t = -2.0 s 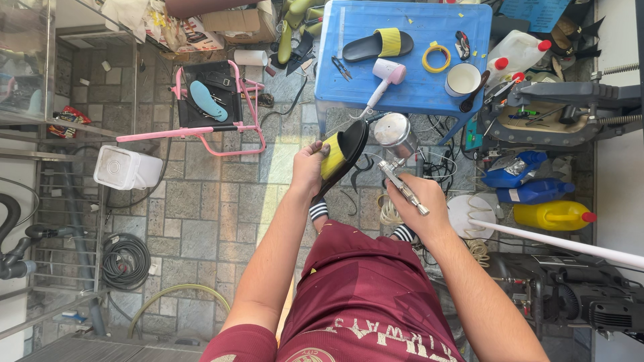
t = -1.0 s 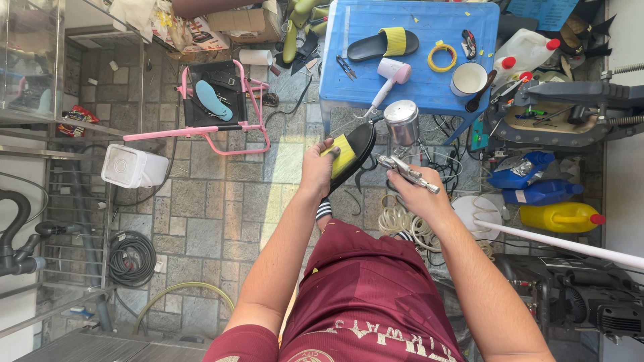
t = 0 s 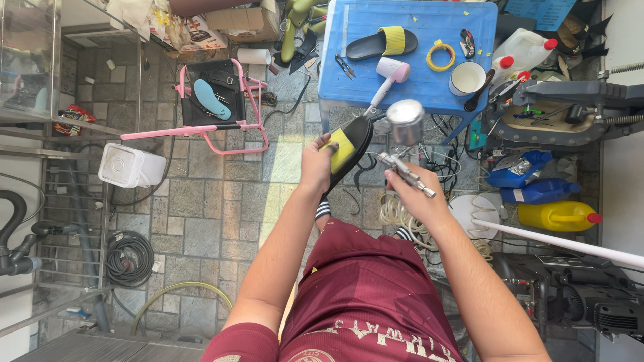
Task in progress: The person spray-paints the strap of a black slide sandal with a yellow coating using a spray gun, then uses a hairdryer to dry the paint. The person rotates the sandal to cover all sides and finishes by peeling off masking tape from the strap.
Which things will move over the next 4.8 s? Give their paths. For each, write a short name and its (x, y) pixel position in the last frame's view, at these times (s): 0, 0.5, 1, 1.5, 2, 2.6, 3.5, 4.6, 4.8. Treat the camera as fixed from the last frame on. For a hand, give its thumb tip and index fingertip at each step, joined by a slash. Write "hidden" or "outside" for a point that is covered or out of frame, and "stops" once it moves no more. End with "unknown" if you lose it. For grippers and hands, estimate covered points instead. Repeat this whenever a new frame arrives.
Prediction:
black slide sandal with yellow strap: (346, 150) (338, 135) (340, 123) (343, 126) (340, 121) (344, 123) (353, 128) (334, 125) (340, 131)
metal spray gun with cup: (401, 160) (412, 164) (397, 168) (396, 157) (404, 169) (405, 164) (414, 145) (414, 150) (411, 158)
left hand: (336, 143)/(332, 134) (327, 129)/(317, 116) (330, 125)/(317, 115) (333, 129)/(321, 122) (326, 124)/(316, 118) (328, 127)/(319, 120) (349, 146)/(338, 130) (337, 117)/(309, 123) (348, 125)/(314, 128)
right hand: (389, 174)/(391, 180) (397, 175)/(401, 185) (386, 181)/(393, 191) (382, 169)/(388, 180) (393, 181)/(399, 188) (393, 178)/(398, 186) (399, 157)/(405, 165) (395, 162)/(398, 177) (393, 168)/(396, 183)

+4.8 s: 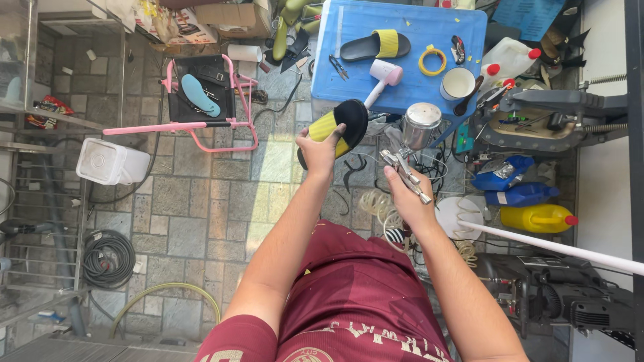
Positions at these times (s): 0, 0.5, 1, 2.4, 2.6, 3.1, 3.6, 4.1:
black slide sandal with yellow strap: (335, 131) (335, 128) (331, 123) (332, 113) (333, 112) (357, 126) (374, 134) (374, 134)
metal spray gun with cup: (406, 160) (417, 153) (415, 150) (407, 156) (412, 155) (412, 155) (421, 149) (425, 147)
left hand: (343, 125)/(308, 127) (354, 134)/(321, 127) (354, 150)/(329, 128) (348, 155)/(337, 129) (346, 155)/(338, 128) (336, 163)/(353, 146) (350, 164)/(363, 154) (349, 165)/(362, 154)
right hand: (388, 169)/(391, 185) (400, 164)/(400, 178) (400, 162)/(407, 175) (396, 169)/(402, 178) (398, 167)/(401, 178) (395, 166)/(400, 180) (405, 160)/(402, 170) (411, 156)/(407, 168)

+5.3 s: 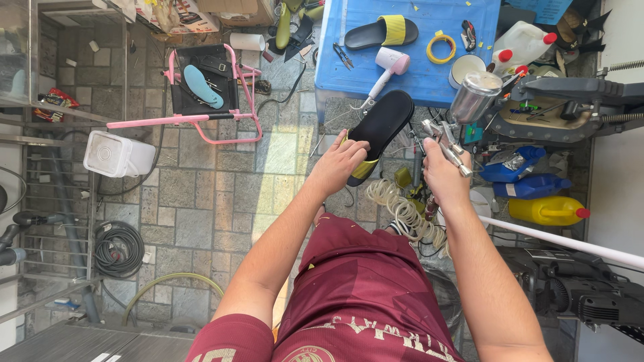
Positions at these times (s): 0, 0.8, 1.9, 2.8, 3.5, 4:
black slide sandal with yellow strap: (375, 134) (378, 134) (377, 134) (396, 154) (395, 154) (381, 139)
metal spray gun with cup: (450, 134) (431, 145) (441, 142) (475, 144) (475, 147) (472, 155)
left hand: (349, 162)/(360, 156) (347, 162)/(363, 154) (350, 162)/(362, 156) (359, 178)/(371, 172) (365, 167)/(353, 153) (357, 149)/(351, 145)
right hand: (428, 141)/(425, 149) (412, 154)/(409, 166) (421, 150)/(421, 161) (429, 146)/(447, 149) (429, 150)/(446, 154) (446, 158)/(439, 172)

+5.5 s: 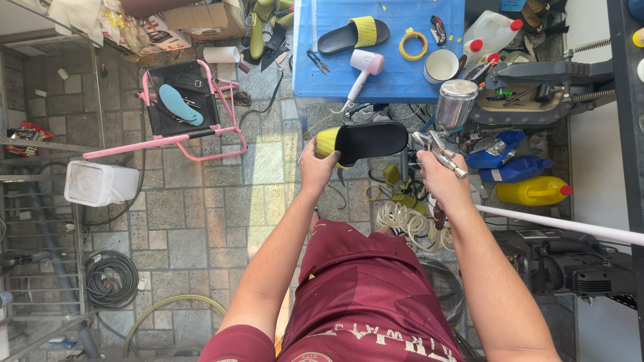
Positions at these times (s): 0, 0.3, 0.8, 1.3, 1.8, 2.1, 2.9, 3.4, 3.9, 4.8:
black slide sandal with yellow strap: (358, 143) (356, 144) (344, 140) (342, 140) (337, 142) (353, 144) (359, 140) (367, 130) (369, 134) (370, 110)
metal spray gun with cup: (439, 140) (436, 141) (428, 146) (409, 148) (491, 181) (550, 221) outside outside outside hidden
left hand: (338, 153)/(324, 136) (339, 155)/(316, 131) (339, 157)/(313, 130) (341, 162)/(319, 138) (336, 170)/(336, 144) (351, 169)/(353, 136) (352, 149)/(354, 112) (358, 138)/(362, 99) (359, 142)/(359, 103) (355, 119)/(354, 73)
right hand: (422, 153)/(421, 165) (417, 153)/(418, 168) (416, 157)/(421, 167) (393, 160)/(398, 176) (466, 199)/(466, 191) (516, 224)/(520, 227) (643, 313)/outside (626, 341)/(622, 359) (631, 346)/outside (481, 188)/(496, 185)

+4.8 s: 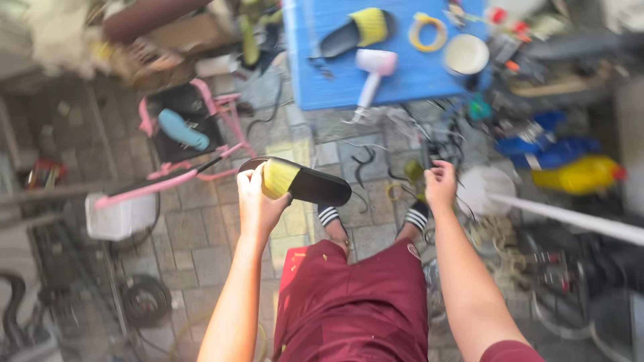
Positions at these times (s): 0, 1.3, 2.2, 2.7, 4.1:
black slide sandal with yellow strap: (295, 182) (268, 228) (277, 230) (280, 228) (290, 227)
pink and white hairdryer: (375, 66) (389, 176) (316, 210) (324, 222) (333, 209)
left hand: (288, 196)/(264, 165) (258, 240)/(265, 201) (260, 241)/(253, 206) (264, 240)/(255, 206) (273, 237)/(257, 209)
right hand: (427, 172)/(436, 162) (402, 199)/(402, 191) (331, 219)/(320, 198) (340, 221)/(328, 204) (351, 212)/(336, 196)

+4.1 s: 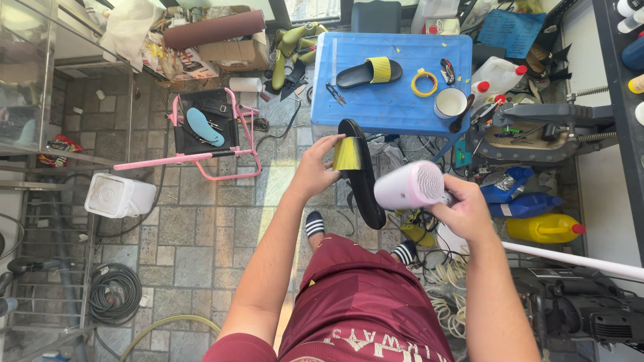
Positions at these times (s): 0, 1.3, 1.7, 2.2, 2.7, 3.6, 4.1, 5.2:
pink and white hairdryer: (413, 187) (421, 180) (432, 186) (416, 179) (412, 169) (406, 180) (397, 185) (414, 186)
left hand: (339, 170)/(345, 136) (339, 169)/(337, 135) (338, 166)/(332, 135) (337, 171)/(343, 134) (337, 172)/(354, 141) (331, 170)/(354, 138) (333, 164)/(350, 133) (324, 165)/(323, 144)
right hand: (426, 201)/(424, 177) (440, 199)/(436, 173) (445, 200)/(444, 178) (433, 195)/(428, 175) (426, 182)/(426, 158) (421, 192)/(421, 169) (411, 201)/(411, 178) (429, 199)/(422, 173)

